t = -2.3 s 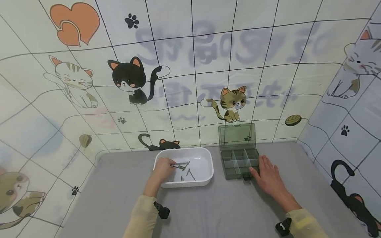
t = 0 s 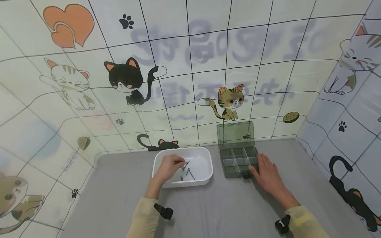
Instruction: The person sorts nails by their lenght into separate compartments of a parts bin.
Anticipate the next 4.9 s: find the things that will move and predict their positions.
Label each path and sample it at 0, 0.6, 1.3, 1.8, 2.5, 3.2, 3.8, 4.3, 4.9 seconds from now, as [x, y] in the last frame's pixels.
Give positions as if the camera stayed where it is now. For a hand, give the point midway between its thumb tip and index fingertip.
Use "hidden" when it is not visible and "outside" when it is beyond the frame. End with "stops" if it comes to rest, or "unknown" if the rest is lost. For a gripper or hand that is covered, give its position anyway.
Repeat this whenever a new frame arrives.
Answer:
long silver nail: [187, 162] [207, 160] [227, 161] [231, 162] [230, 172] stops
left hand: [188, 163] [206, 162] [226, 162] [231, 162] [220, 160] [188, 160] [182, 163] [181, 163] [180, 166]

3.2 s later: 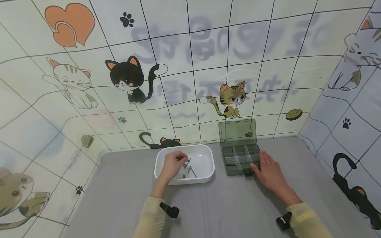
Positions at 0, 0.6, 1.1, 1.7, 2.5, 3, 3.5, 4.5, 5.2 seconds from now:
long silver nail: [184, 162] [184, 162] [184, 162] [185, 160] [184, 161] [184, 160] [188, 156] [203, 149] [220, 153]
left hand: [190, 158] [183, 160] [183, 161] [182, 164] [182, 166] [184, 165] [185, 159] [201, 151] [219, 155]

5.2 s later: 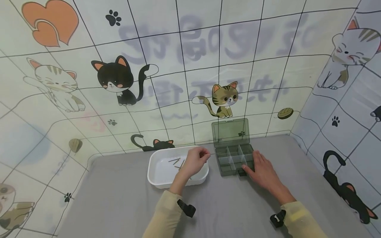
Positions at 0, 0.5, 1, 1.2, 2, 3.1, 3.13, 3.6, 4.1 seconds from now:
long silver nail: [213, 154] [220, 159] [224, 163] [227, 168] stops
left hand: [212, 156] [220, 158] [223, 160] [222, 159] [193, 153] [181, 167] stops

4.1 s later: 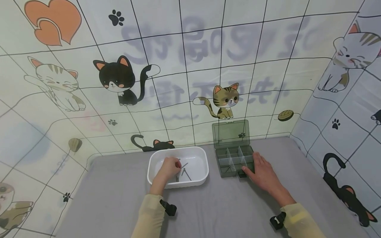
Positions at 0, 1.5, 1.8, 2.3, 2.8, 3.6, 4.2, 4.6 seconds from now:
long silver nail: [184, 165] [191, 158] [197, 157] [208, 158] [218, 162] [225, 166] stops
left hand: [183, 170] [189, 162] [195, 160] [207, 160] [217, 162] [224, 163] [215, 159] [207, 161]

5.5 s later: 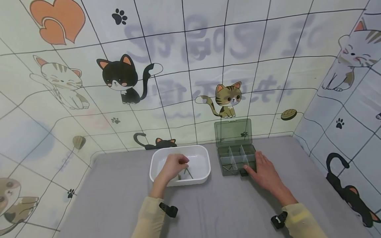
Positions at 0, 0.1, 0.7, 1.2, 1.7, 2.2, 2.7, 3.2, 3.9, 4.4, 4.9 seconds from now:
long silver nail: [190, 174] [190, 174] [190, 174] [191, 173] [194, 170] [194, 170] [195, 166] [200, 160] [214, 159] [221, 163] [222, 163]
left hand: [191, 164] [189, 165] [191, 169] [192, 171] [192, 172] [192, 172] [192, 169] [197, 162] [210, 161] [219, 161] [221, 160]

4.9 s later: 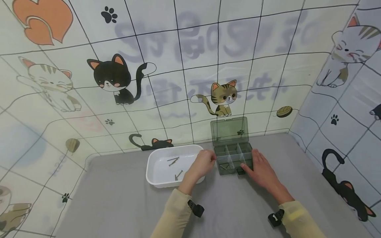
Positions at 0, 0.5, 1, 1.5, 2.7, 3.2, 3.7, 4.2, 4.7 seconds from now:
left hand: [218, 159] [219, 158] [209, 153] [193, 151] [171, 159] stops

